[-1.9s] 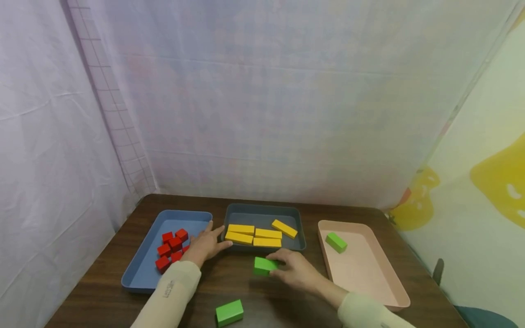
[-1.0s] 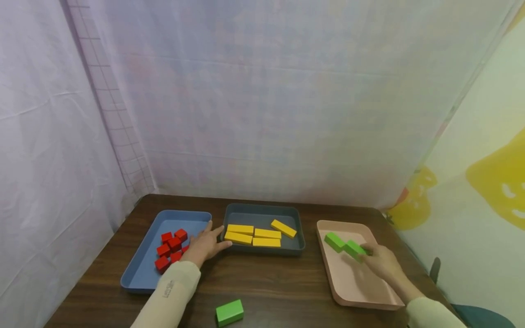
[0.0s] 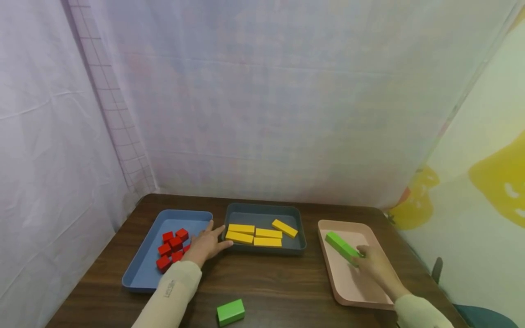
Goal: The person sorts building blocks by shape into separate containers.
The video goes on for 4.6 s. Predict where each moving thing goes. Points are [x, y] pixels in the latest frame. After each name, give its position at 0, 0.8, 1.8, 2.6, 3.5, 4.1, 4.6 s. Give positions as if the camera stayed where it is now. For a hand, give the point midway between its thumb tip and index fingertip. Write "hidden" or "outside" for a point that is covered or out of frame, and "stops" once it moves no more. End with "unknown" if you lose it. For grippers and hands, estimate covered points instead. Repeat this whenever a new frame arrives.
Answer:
green rectangular block: [231, 312] [231, 312] [230, 313] [251, 294] [370, 257] [376, 267] hidden
right hand: [358, 250] [309, 244] [241, 302] [260, 289] [374, 253] [383, 264] unknown

